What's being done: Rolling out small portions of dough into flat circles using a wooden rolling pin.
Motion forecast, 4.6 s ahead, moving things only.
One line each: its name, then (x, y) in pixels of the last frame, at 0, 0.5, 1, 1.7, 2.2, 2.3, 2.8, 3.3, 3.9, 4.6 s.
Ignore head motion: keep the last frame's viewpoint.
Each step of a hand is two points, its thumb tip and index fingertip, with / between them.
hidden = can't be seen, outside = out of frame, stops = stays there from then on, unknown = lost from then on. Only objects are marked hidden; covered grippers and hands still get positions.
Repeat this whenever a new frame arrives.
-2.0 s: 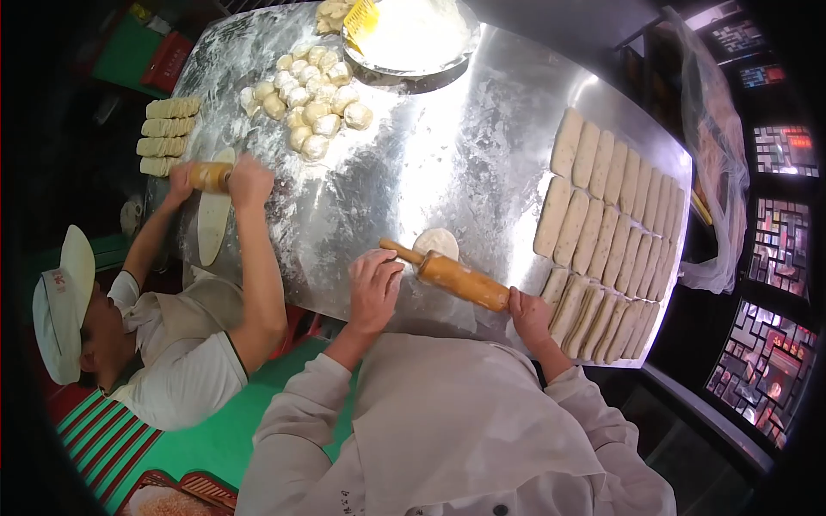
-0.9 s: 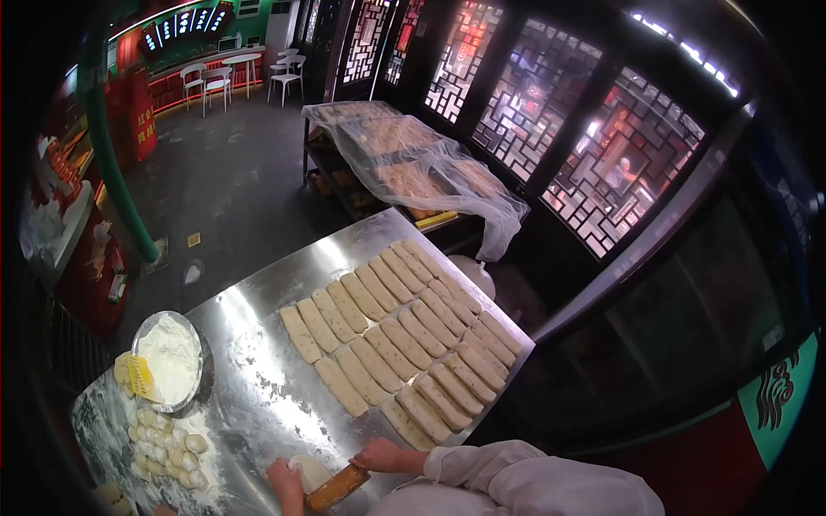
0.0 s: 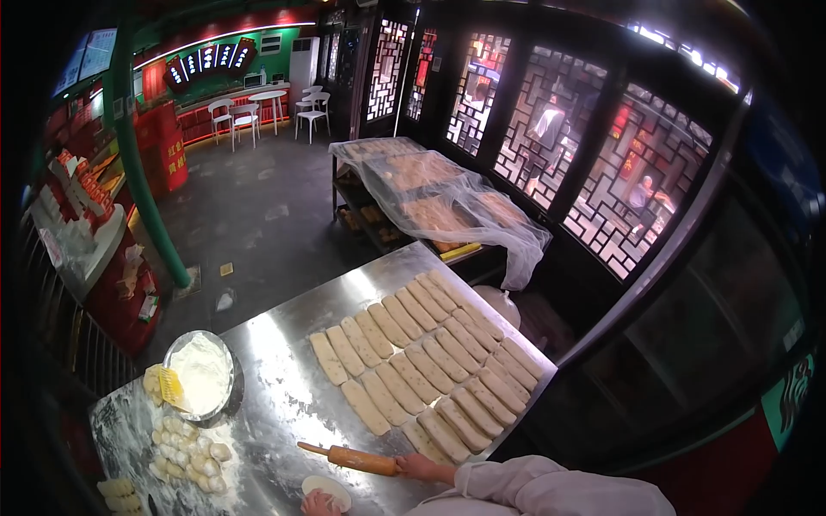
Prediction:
wooden rolling pin: (361, 461) (364, 459) (367, 458) (367, 454) (371, 456) (368, 460) (376, 452) (372, 459) (368, 456) (341, 477)
piece of speckled dough: (327, 493) (327, 494) (342, 496) (334, 493) (335, 493) (335, 495) (310, 479) (256, 481) (335, 492) (335, 478)
left hand: (340, 502)/(330, 495) (345, 482)/(315, 467) (360, 482)/(333, 466) (353, 481)/(325, 466) (345, 484)/(327, 469) (334, 488)/(318, 476) (297, 472)/(291, 476) (270, 481)/(264, 484) (347, 481)/(322, 465) (296, 482)/(301, 496)
right hand: (398, 476)/(396, 462) (400, 474)/(398, 462) (402, 470)/(400, 460) (401, 468)/(401, 457) (404, 469)/(407, 465) (399, 464)/(406, 464) (407, 449)/(417, 463) (406, 471)/(410, 464) (404, 472)/(403, 459) (356, 442)/(369, 443)

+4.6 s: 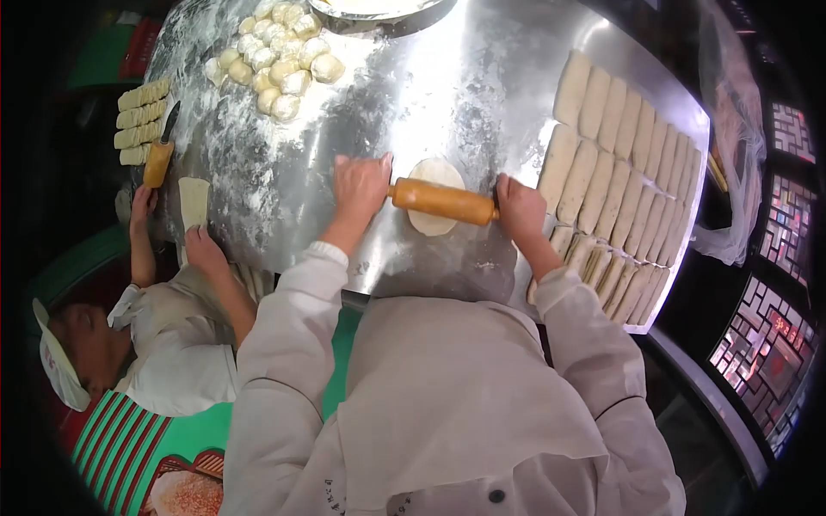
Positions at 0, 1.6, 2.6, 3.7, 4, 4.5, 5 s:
wooden rolling pin: (443, 201) (476, 207) (484, 199) (438, 244) (444, 241) (461, 233) (474, 210)
piece of speckled dough: (435, 196) (412, 206) (435, 211) (431, 194) (442, 194) (324, 128) (434, 205)
left hand: (389, 165)/(376, 182) (417, 236)/(416, 220) (443, 210)/(440, 180) (391, 204)/(383, 210) (436, 167)/(434, 153) (298, 147)/(298, 147) (438, 252)/(440, 241)
right hand: (498, 184)/(505, 198) (488, 249)/(497, 242) (508, 246)/(515, 240) (489, 223)/(496, 238) (488, 237)/(493, 242) (498, 248)/(505, 258) (516, 235)/(517, 241)

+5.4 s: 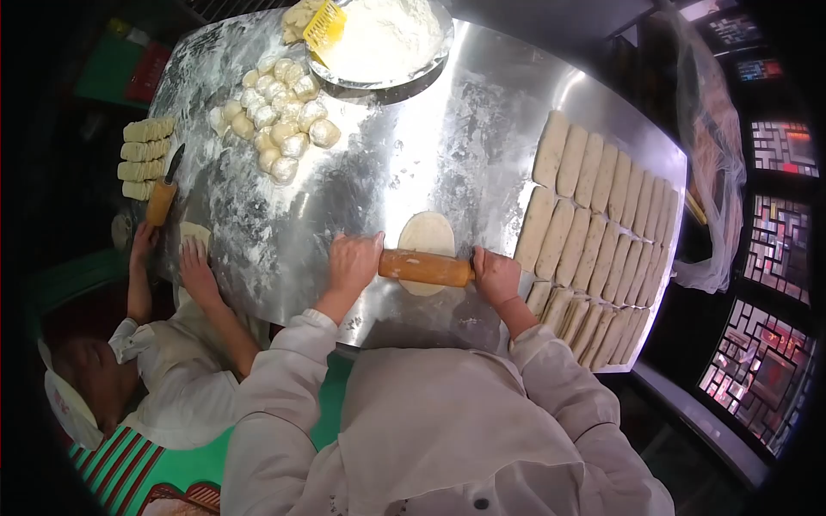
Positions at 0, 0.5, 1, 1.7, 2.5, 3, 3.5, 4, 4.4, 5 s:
wooden rolling pin: (425, 268) (428, 234) (425, 319) (432, 226) (429, 324) (437, 274) (440, 215) (432, 331) (488, 241) (482, 243)
piece of speckled dough: (426, 250) (426, 250) (426, 250) (426, 250) (426, 250) (426, 250) (426, 250) (426, 250) (426, 260) (430, 280)
left hand: (380, 238)/(370, 252) (383, 193)/(374, 206) (377, 303)/(371, 309) (384, 188)/(373, 202) (383, 323)/(381, 320) (391, 252)/(386, 259) (391, 174)/(384, 183) (386, 327)/(383, 329) (411, 202)/(409, 194) (424, 293)/(424, 289)
right hand: (476, 249)/(482, 264) (485, 203)/(490, 220) (474, 300)/(481, 312) (486, 191)/(492, 207) (475, 308)/(482, 316) (487, 254)/(493, 265) (489, 178)/(499, 192) (477, 313)/(485, 323) (504, 282)/(495, 301) (504, 277)/(496, 299)

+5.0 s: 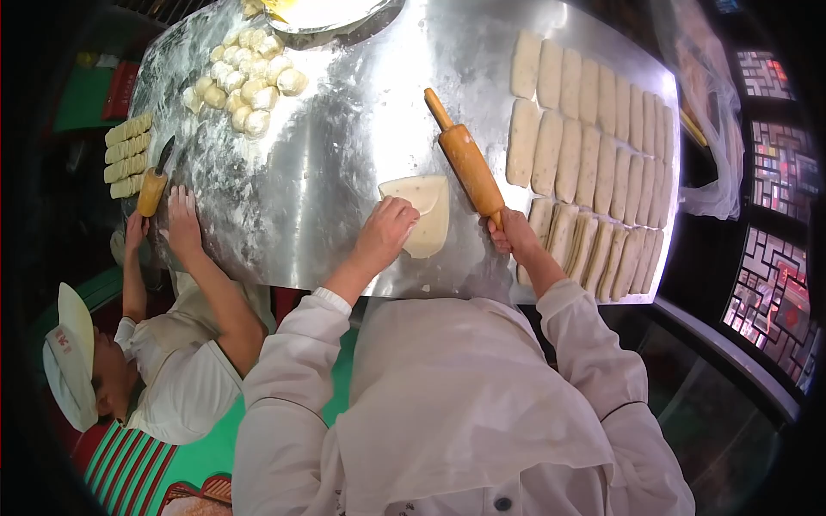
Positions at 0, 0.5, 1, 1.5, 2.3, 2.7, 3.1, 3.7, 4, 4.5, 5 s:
wooden rolling pin: (471, 170) (470, 169) (471, 172) (471, 169) (470, 168) (468, 168) (469, 169) (473, 168) (474, 166) (452, 169) (398, 235)
piece of speckled dough: (421, 214) (417, 215) (417, 215) (420, 208) (426, 202) (429, 214) (422, 224) (422, 231) (372, 209) (372, 212) (363, 207)
left hand: (414, 226)/(413, 220) (470, 308)/(486, 297) (340, 214)/(339, 192) (420, 242)/(419, 237) (426, 216)/(432, 189) (420, 216)/(423, 207) (421, 207)/(417, 193) (417, 238)/(408, 227) (372, 211)/(358, 216) (376, 199)/(359, 172) (341, 234)/(339, 244)
right hand: (501, 203)/(495, 227) (501, 204)/(497, 228) (499, 207)/(498, 229) (500, 202)/(496, 224) (500, 202)/(495, 225) (499, 203)/(494, 226) (499, 202)/(495, 225) (503, 203)/(497, 225) (502, 200)/(498, 224) (492, 195)/(494, 208) (447, 206)/(453, 207)

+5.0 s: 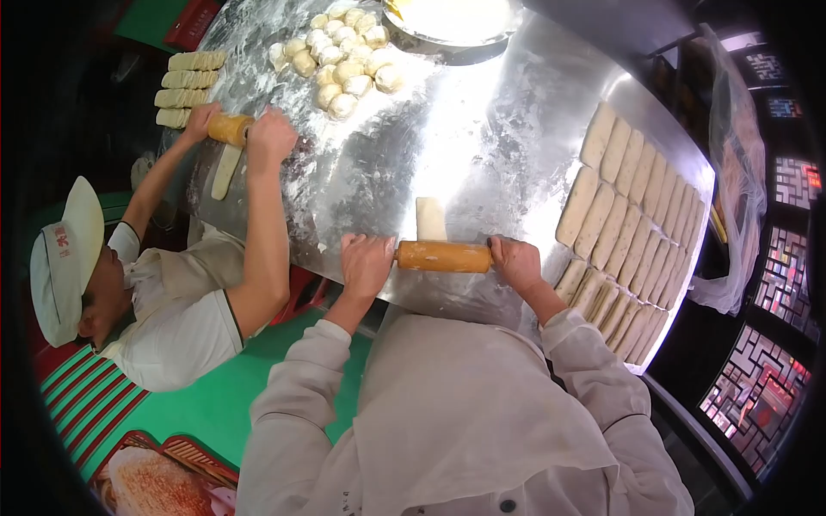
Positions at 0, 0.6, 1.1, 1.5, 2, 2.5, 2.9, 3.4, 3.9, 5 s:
wooden rolling pin: (444, 257) (445, 216) (446, 277) (451, 185) (451, 257) (448, 282) (450, 202) (483, 172) stops
left hand: (391, 240)/(385, 249) (389, 187)/(383, 199) (399, 262)/(392, 273) (398, 147)/(387, 166) (403, 238)/(397, 245) (399, 261)/(392, 271) (398, 158)/(389, 174) (403, 203)/(405, 192) (424, 188)/(421, 172) (392, 227)/(394, 217)
right hand: (493, 243)/(497, 245) (495, 182)/(501, 201) (494, 259)/(501, 272) (503, 147)/(510, 164) (499, 239)/(505, 252) (498, 259)/(505, 272) (501, 188)/(504, 186) (523, 195)/(524, 199) (474, 188)/(472, 182) (466, 258)/(471, 254)

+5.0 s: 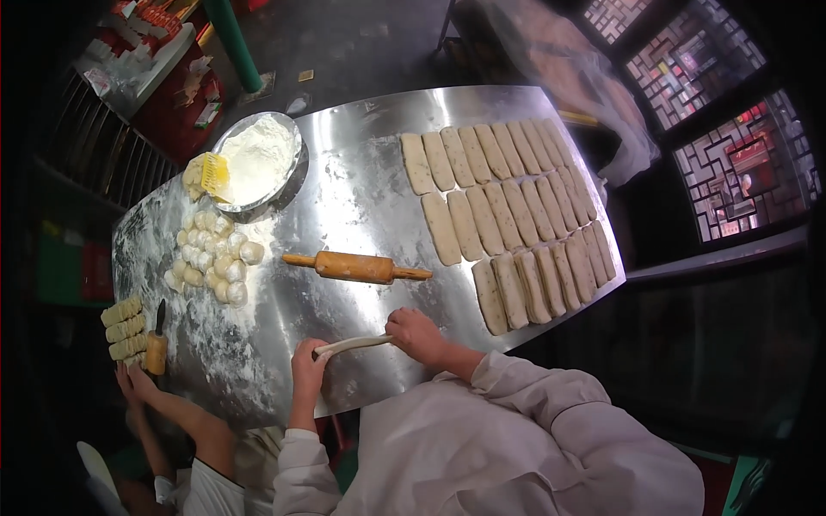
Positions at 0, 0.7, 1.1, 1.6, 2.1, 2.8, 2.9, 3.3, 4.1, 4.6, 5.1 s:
piece of speckled dough: (354, 343) (538, 290) (537, 291) (538, 288) (535, 288) (541, 304) (539, 308) (487, 320) (418, 340) (469, 312) (464, 301)
left hand: (330, 354)/(325, 346) (524, 258)/(520, 250) (521, 256)/(516, 248) (517, 246)/(513, 236) (521, 276)/(507, 275) (525, 298)/(517, 291) (522, 305)/(517, 297) (466, 326)/(448, 300) (378, 348)/(376, 341) (448, 280)/(445, 269) (437, 290)/(433, 274)
right hand: (395, 336)/(395, 330) (538, 318)/(533, 315) (535, 320)/(529, 317) (544, 322)/(538, 328) (536, 322)/(534, 329) (533, 271)/(533, 272) (533, 277)/(534, 276) (491, 302)/(494, 293) (451, 339)/(450, 336) (469, 336)/(464, 336) (464, 323)/(461, 318)

